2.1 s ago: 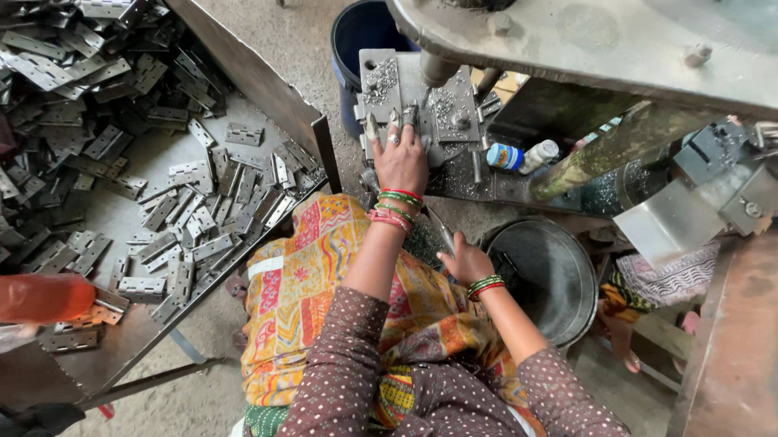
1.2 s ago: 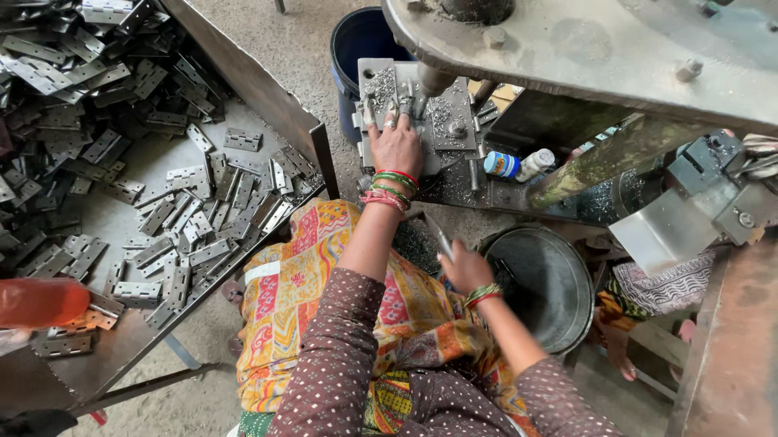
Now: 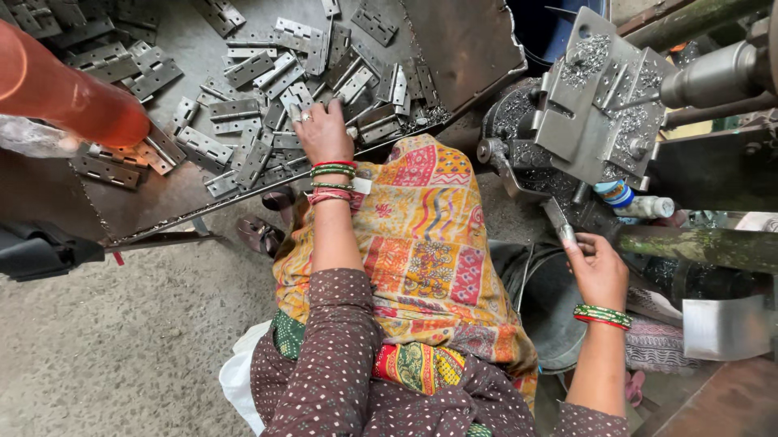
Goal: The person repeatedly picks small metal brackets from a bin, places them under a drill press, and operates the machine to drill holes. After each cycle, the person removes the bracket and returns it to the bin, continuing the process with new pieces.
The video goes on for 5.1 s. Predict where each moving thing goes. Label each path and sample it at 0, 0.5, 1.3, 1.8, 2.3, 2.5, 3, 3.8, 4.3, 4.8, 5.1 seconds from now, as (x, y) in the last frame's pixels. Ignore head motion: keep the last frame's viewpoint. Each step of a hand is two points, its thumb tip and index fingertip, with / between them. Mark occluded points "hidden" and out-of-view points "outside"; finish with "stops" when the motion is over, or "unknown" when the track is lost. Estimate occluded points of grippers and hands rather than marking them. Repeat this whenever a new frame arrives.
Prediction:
metal drill press lever: (558, 220) (552, 219) (544, 228) (512, 228) (515, 227) (519, 222) (514, 228) (537, 222) (536, 221) (516, 226) (510, 225)
steel hinge bracket: (613, 87) (613, 87) (613, 87) (621, 73) (627, 54) (627, 53) hidden hidden hidden hidden hidden
steel hinge bracket: hidden (402, 91) (573, 126) (579, 106) (584, 89) (585, 89) (595, 70) hidden hidden hidden hidden
steel hinge bracket: hidden (416, 99) (582, 145) hidden hidden hidden hidden (603, 134) (586, 138) (581, 111) (586, 106)
left hand: (334, 118)/(333, 100) (395, 108)/(378, 75) (557, 163)/(556, 152) (561, 147)/(558, 143) (570, 121)/(565, 118) (564, 126)/(558, 125) (572, 103)/(565, 106) (586, 147)/(591, 138) (565, 183)/(564, 156) (564, 143)/(563, 128) (567, 144)/(563, 136)
right hand: (567, 242)/(577, 238) (556, 239)/(570, 233) (537, 240)/(553, 229) (503, 246)/(518, 246) (508, 247)/(521, 249) (508, 247)/(527, 247) (504, 248)/(516, 251) (527, 241)/(544, 245) (523, 239)/(544, 241) (512, 248)/(520, 251) (503, 248)/(517, 247)

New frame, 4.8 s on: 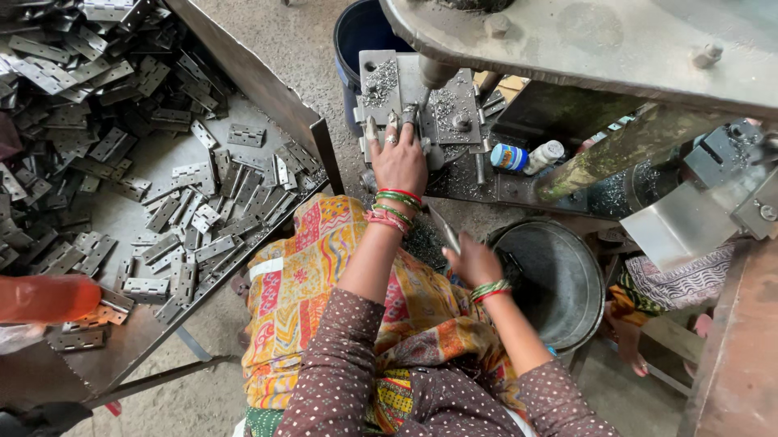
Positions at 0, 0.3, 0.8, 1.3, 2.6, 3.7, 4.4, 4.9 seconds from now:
metal drill press lever: (442, 228) (440, 229) (442, 233) (441, 233) (460, 216) (453, 223) (448, 216) (447, 214)
steel hinge bracket: (411, 118) (410, 113) (411, 115) (410, 101) (412, 91) (412, 91) (412, 91) (409, 85)
steel hinge bracket: hidden hidden hidden hidden hidden (375, 130) (412, 132) (410, 122)
steel hinge bracket: hidden hidden hidden hidden hidden (371, 140) (436, 143) (436, 143)
left hand: (416, 147)/(412, 136) (417, 147)/(415, 141) (416, 151)/(414, 147) (414, 134)/(413, 131) (238, 197)/(209, 184) (376, 141)/(361, 131) (423, 160)/(416, 149) (417, 151)/(414, 146)
right hand: (447, 249)/(459, 248) (443, 252)/(459, 245) (440, 254)/(457, 243) (441, 254)/(456, 252) (460, 242)/(481, 239) (449, 240)/(469, 234) (443, 241)/(469, 229) (444, 239)/(468, 228)

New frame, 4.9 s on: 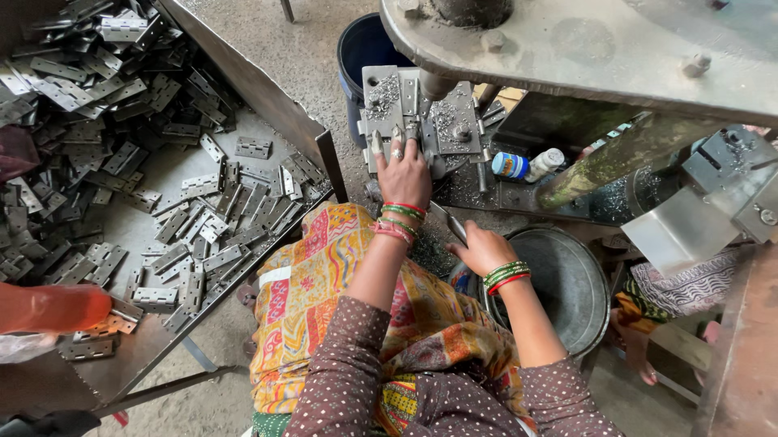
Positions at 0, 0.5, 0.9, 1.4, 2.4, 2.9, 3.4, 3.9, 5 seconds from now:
metal drill press lever: (450, 222) (447, 237) (445, 233) (450, 223) (443, 237) (444, 240) (450, 221) (449, 220) (444, 235)
steel hinge bracket: (412, 132) (412, 127) (412, 128) (411, 115) (411, 113) (410, 98) hidden hidden hidden
steel hinge bracket: (429, 144) (429, 144) (429, 144) (429, 144) (429, 144) (429, 144) (429, 144) (416, 143) (413, 126)
left hand: (419, 161)/(416, 156) (419, 157)/(416, 154) (419, 157)/(416, 153) (418, 145)/(416, 143) (415, 151)/(414, 154) (413, 135)/(413, 140) (424, 192)/(424, 175) (415, 159)/(414, 140) (417, 157)/(415, 155)
right hand: (447, 246)/(471, 235) (448, 261)/(462, 254) (449, 254)/(467, 250) (449, 247)/(473, 238) (446, 260)/(462, 254) (445, 262)/(461, 259) (457, 225)/(474, 210) (459, 225)/(474, 210) (447, 263)/(466, 247)

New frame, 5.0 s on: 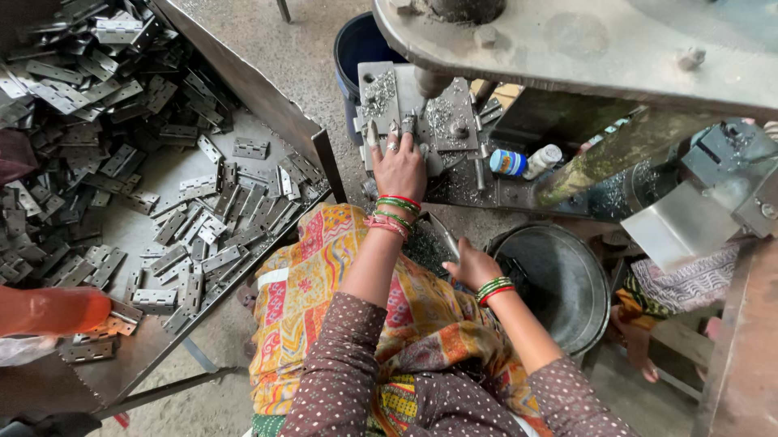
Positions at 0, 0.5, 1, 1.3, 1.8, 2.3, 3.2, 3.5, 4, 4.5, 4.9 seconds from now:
metal drill press lever: (442, 233) (442, 237) (443, 234) (444, 229) (462, 230) (460, 212) (454, 217) (451, 224) (447, 224) (443, 230) (443, 229)
steel hinge bracket: (408, 124) (406, 111) (406, 105) (405, 96) (409, 101) (409, 101) (409, 101) (409, 101) (409, 101) (405, 92) (406, 92)
steel hinge bracket: hidden hidden hidden hidden hidden hidden (178, 232) (319, 150) (409, 143) (406, 128) (407, 128)
steel hinge bracket: hidden hidden hidden hidden hidden hidden (188, 237) (348, 158) (426, 150) hidden hidden
left hand: (414, 155)/(412, 153) (410, 148)/(409, 147) (407, 136)/(410, 138) (405, 128)/(407, 128) (365, 179)/(361, 155) (240, 232)/(211, 224) (186, 227)/(172, 232) (322, 160)/(318, 152) (417, 189)/(412, 173) (414, 157)/(410, 152) (413, 157)/(411, 155)
right hand: (446, 261)/(464, 245) (443, 258)/(458, 251) (446, 258)/(464, 250) (445, 254)/(464, 246) (456, 250)/(478, 247) (474, 228)/(490, 213) (462, 233)/(474, 221) (453, 237)/(466, 225) (440, 251)/(468, 234) (444, 254)/(462, 242) (447, 252)/(466, 247)

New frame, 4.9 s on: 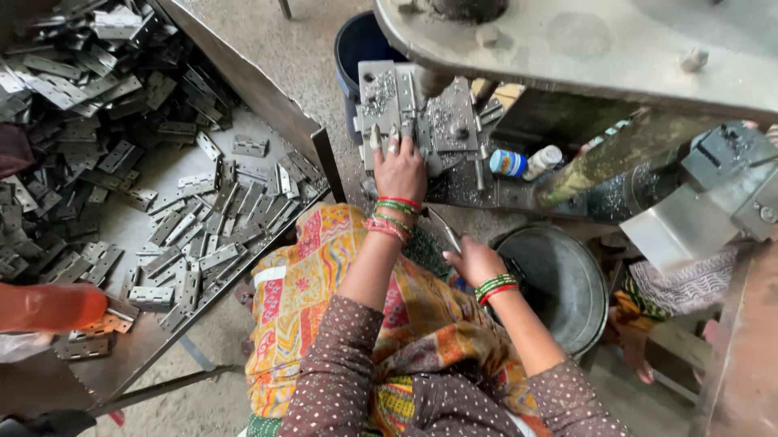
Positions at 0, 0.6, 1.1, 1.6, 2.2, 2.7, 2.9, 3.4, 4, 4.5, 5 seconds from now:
steel hinge bracket: (407, 127) (407, 120) (406, 108) (406, 92) hidden hidden hidden hidden hidden hidden hidden
steel hinge bracket: hidden hidden hidden hidden (430, 166) (409, 146) (417, 146) (408, 122) (407, 111) (406, 111) (406, 99)
left hand: (413, 157)/(412, 154) (413, 147)/(411, 146) (409, 143)/(409, 138) (406, 128)/(406, 132) (419, 180)/(418, 166) (403, 167)/(394, 146) (424, 184)/(417, 167) (414, 157)/(411, 152) (412, 140)/(411, 139) (410, 142)/(410, 142) (408, 129)/(408, 133)
right hand: (446, 252)/(465, 248) (449, 255)/(473, 238) (447, 260)/(464, 249) (441, 261)/(458, 252) (442, 236)/(461, 227) (445, 242)/(463, 230) (444, 243)/(464, 233) (442, 259)/(456, 259) (444, 256)/(459, 253) stops

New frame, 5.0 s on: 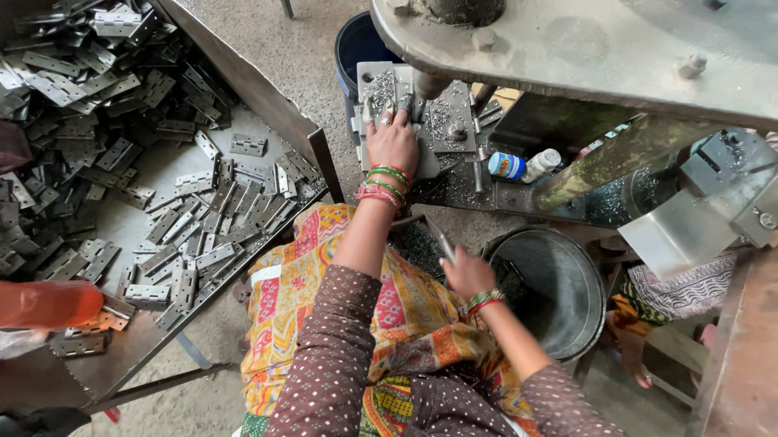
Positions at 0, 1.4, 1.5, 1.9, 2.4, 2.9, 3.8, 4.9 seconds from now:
metal drill press lever: (439, 238) (455, 221) (454, 224) (447, 223) (446, 224) (442, 237) (445, 224) (442, 223)
steel hinge bracket: (405, 100) (407, 102) (407, 102) (407, 102) (407, 102) (403, 86) (403, 72) hidden
steel hinge bracket: hidden (174, 218) (198, 194) (404, 140) (410, 141) (405, 120) (402, 103) hidden
left hand: (407, 130)/(407, 133) (191, 215)/(184, 202) (213, 190)/(201, 179) (404, 161)/(408, 136) (424, 174)/(414, 163) (414, 154)/(410, 147) (404, 127)/(406, 128) (415, 172)/(411, 157)
right hand: (444, 257)/(457, 255) (452, 247)/(474, 248) (451, 246)/(472, 247) (447, 245)/(469, 240) (441, 246)/(467, 238) (442, 260)/(458, 258) (445, 252)/(469, 248) (439, 245)/(461, 241)

